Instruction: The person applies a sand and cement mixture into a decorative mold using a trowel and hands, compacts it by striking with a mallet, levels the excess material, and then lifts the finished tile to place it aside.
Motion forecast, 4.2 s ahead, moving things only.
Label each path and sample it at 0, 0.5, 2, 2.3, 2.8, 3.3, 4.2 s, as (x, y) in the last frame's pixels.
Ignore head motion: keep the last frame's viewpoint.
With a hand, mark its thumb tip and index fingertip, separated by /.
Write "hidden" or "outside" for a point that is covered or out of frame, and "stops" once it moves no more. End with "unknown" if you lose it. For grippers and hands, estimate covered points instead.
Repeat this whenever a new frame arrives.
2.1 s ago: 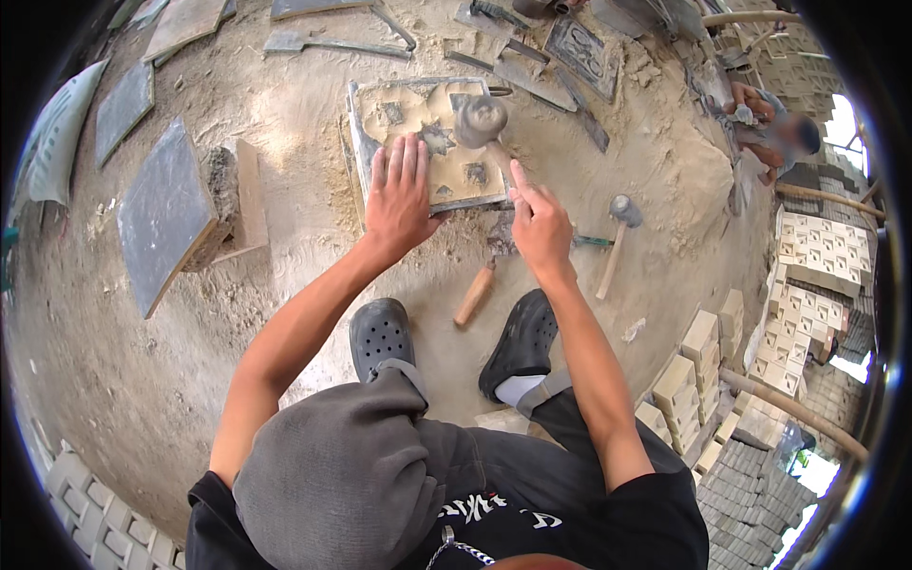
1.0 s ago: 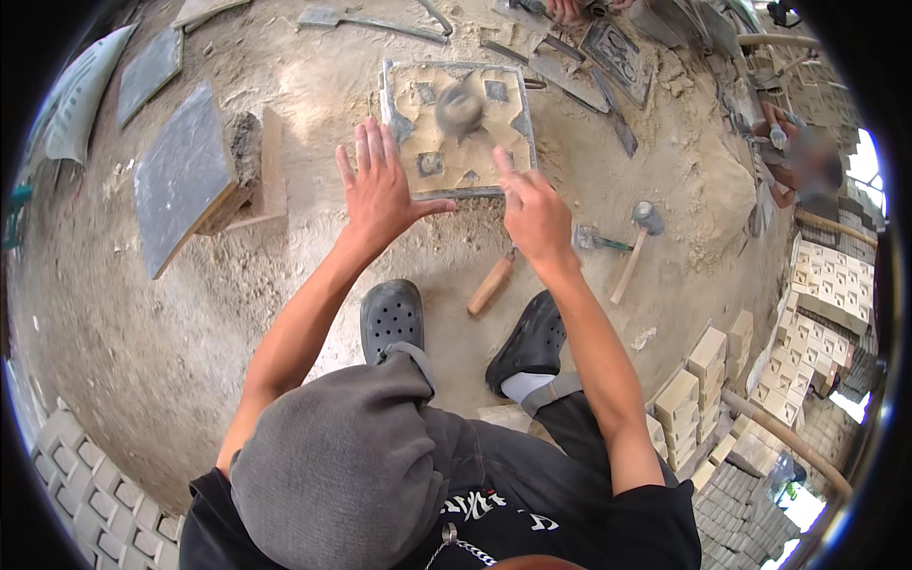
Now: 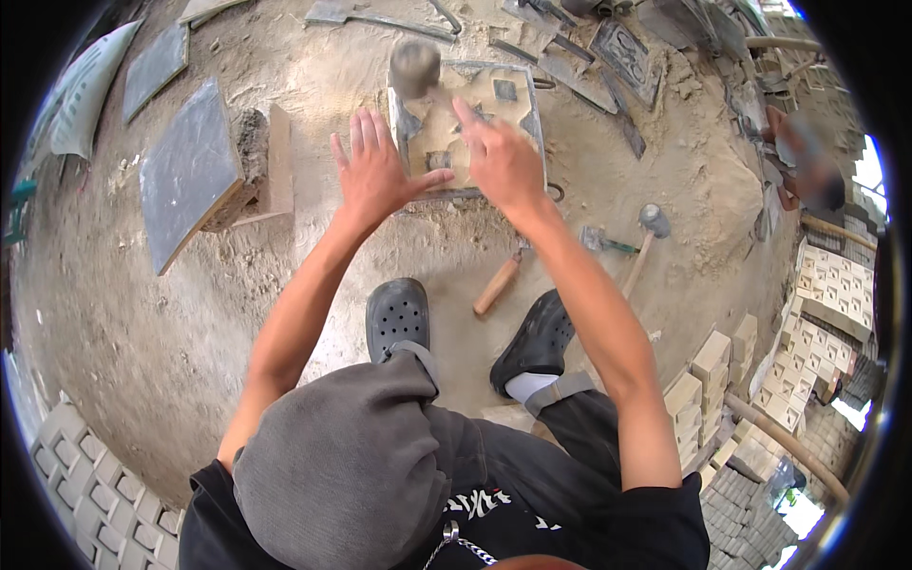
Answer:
dark rubber mallet with wooden handle: (428, 85) (476, 64) (612, 178) stops
metal trowel with wooden handle: (510, 265) (510, 265) (510, 265) (510, 265) (510, 265) (500, 254) (587, 139)
left hand: (448, 177)/(371, 111) (456, 160)/(389, 88) (460, 191)/(489, 136) (437, 153)/(475, 116) (512, 116)/(493, 93) (428, 105)/(392, 93) (478, 224)/(432, 214)
right hand: (476, 125)/(461, 92) (505, 118)/(499, 83) (613, 228)/(617, 215) (651, 328)/(655, 327) (613, 286)/(612, 287) (486, 267)/(485, 288) (577, 138)/(583, 141)

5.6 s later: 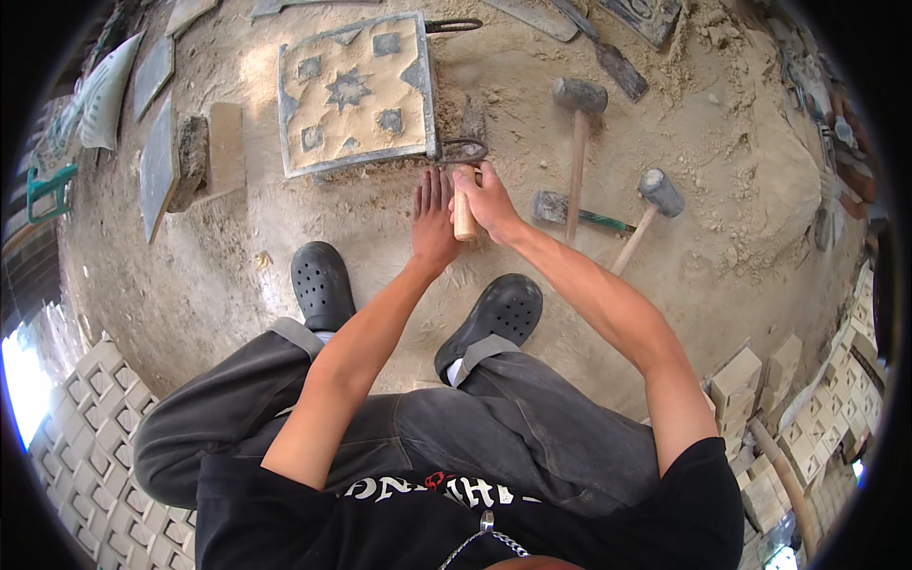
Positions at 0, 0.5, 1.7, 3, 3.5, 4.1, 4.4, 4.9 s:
metal trowel with wooden handle: (469, 168) (483, 150) (414, 90) (487, 108) (495, 141) (427, 68) (389, 100) (381, 57)
left hand: (463, 213)/(444, 175) (467, 217)/(443, 178) (353, 97)/(309, 71) (361, 157)/(299, 148) (406, 197)/(351, 195) (385, 128)/(341, 91) (366, 125)/(309, 81) (376, 167)/(340, 117)
right hand: (458, 172)/(461, 171) (494, 153)/(474, 146) (426, 120)/(432, 88) (483, 114)/(487, 104) (503, 143)/(498, 139) (449, 93)/(444, 71) (426, 124)/(419, 101) (393, 66)/(401, 48)

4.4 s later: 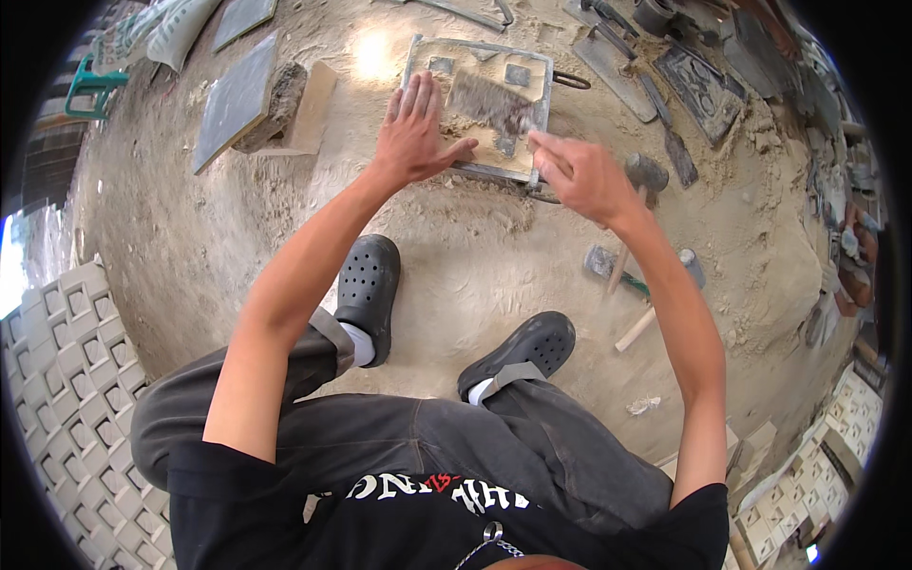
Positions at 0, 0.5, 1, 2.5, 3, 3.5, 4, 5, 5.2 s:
metal trowel with wooden handle: (523, 125) (519, 85) (704, 204) (733, 231) (747, 262) (733, 269) (610, 152) (588, 111) (582, 119)
left hand: (473, 138)/(435, 78) (472, 179)/(455, 122) (507, 109)/(491, 59) (508, 114)/(502, 73) (506, 115)/(501, 71) (489, 135)/(496, 93) (465, 153)/(475, 119) unknown
right hand: (543, 158)/(537, 136) (526, 97)/(530, 83) (708, 206)/(698, 205) (737, 236)/(729, 234) (750, 270)/(743, 269) (736, 279)/(732, 274) (622, 180)/(620, 157) (583, 152)/(591, 117) (582, 159)/(591, 128)

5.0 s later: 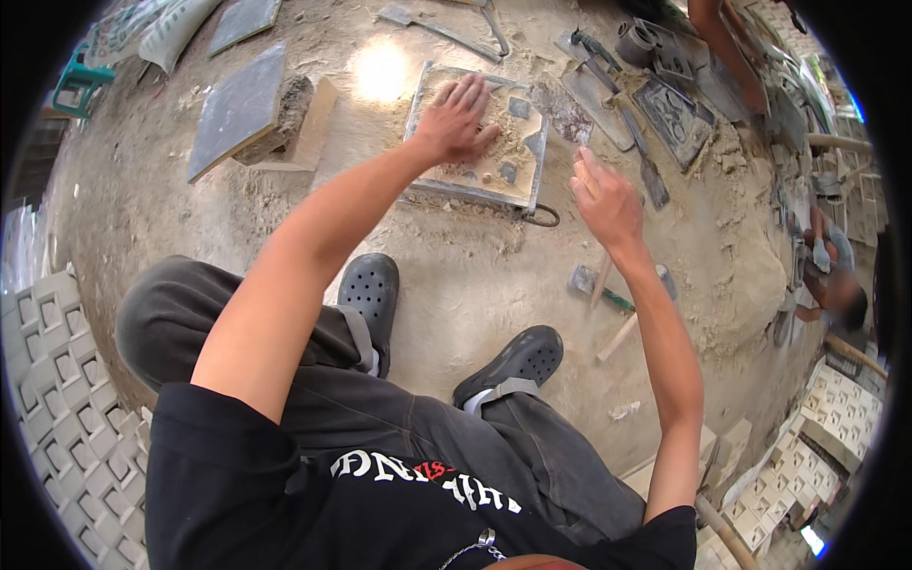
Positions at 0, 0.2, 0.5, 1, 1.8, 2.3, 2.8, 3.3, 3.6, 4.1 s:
metal trowel with wooden handle: (581, 144) (576, 151) (555, 150) (592, 173) (597, 187) (575, 159) (513, 150) (503, 139) (493, 129) (686, 253)
right hand: (576, 181)/(583, 149) (575, 188)/(582, 159) (556, 177)/(564, 156) (591, 192)/(599, 177) (598, 207)/(605, 192) (581, 174)/(582, 159) (529, 159)/(525, 147) (513, 144)/(505, 137) (497, 132)/(492, 139) (688, 254)/(680, 257)

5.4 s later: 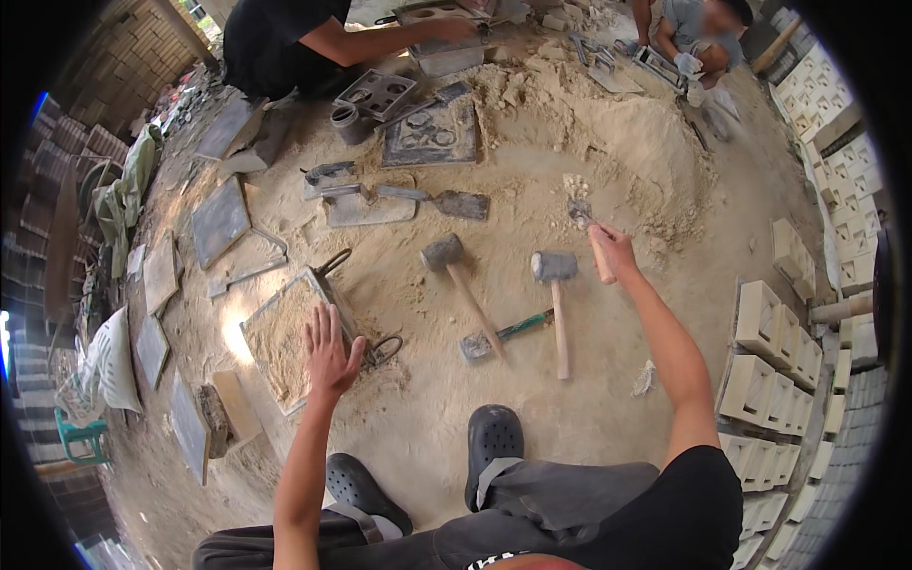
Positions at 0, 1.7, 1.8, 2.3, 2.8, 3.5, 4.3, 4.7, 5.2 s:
metal trowel with wooden handle: (587, 222) (359, 297) (360, 299) (365, 311) (360, 334) (406, 303) (535, 248) (635, 243) (640, 221)
left hand: (362, 340)/(331, 307) (368, 340)/(312, 312) (374, 335)/(321, 305) (345, 360)/(303, 326) (367, 379)/(316, 353) (385, 338)/(328, 310) (374, 326)/(330, 296) (373, 340)/(324, 307) (348, 337)/(309, 308)
right hand: (594, 228)/(591, 224) (389, 318)/(368, 300) (392, 319)/(373, 301) (391, 331)/(380, 306) (378, 348)/(375, 327) (421, 328)/(419, 302) (539, 257)/(541, 248) (632, 243)/(633, 247) (640, 221)/(644, 225)

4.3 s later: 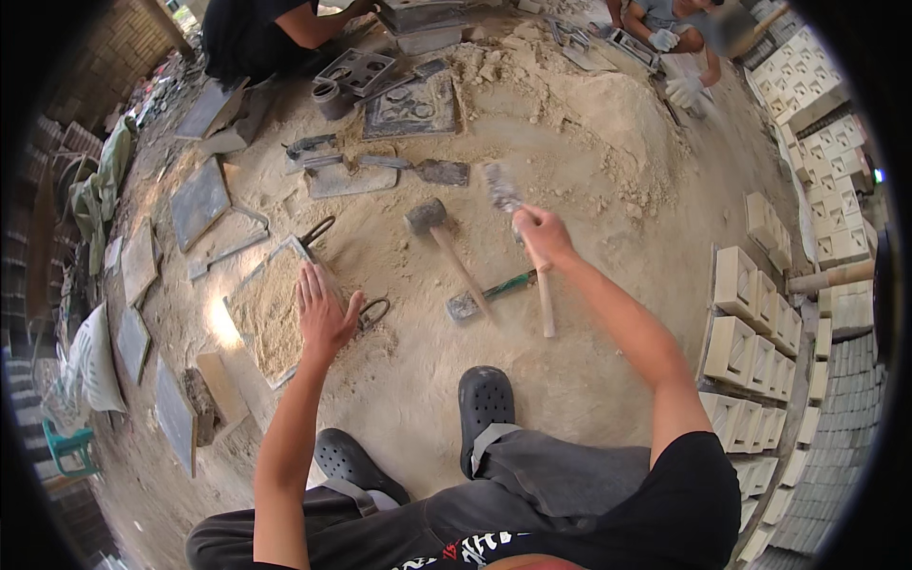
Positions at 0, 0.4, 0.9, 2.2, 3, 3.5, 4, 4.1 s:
metal trowel with wooden handle: (514, 209) (610, 210) (613, 189) (308, 307) (313, 265) (344, 256) (383, 260) (391, 263)
left hand: (359, 294)/(313, 266) (358, 308)/(308, 277) (333, 307)/(293, 279) (282, 354)/(249, 341) (310, 327)/(273, 298) (302, 312)/(264, 291) (263, 286)/(232, 277) (270, 279)/(239, 266)
right hand: (519, 218)/(519, 210) (607, 209)/(608, 213) (614, 189)/(617, 193) (331, 315)/(317, 298) (336, 285)/(323, 263) (372, 279)/(357, 254) (403, 280)/(395, 257) (411, 283)/(403, 260)

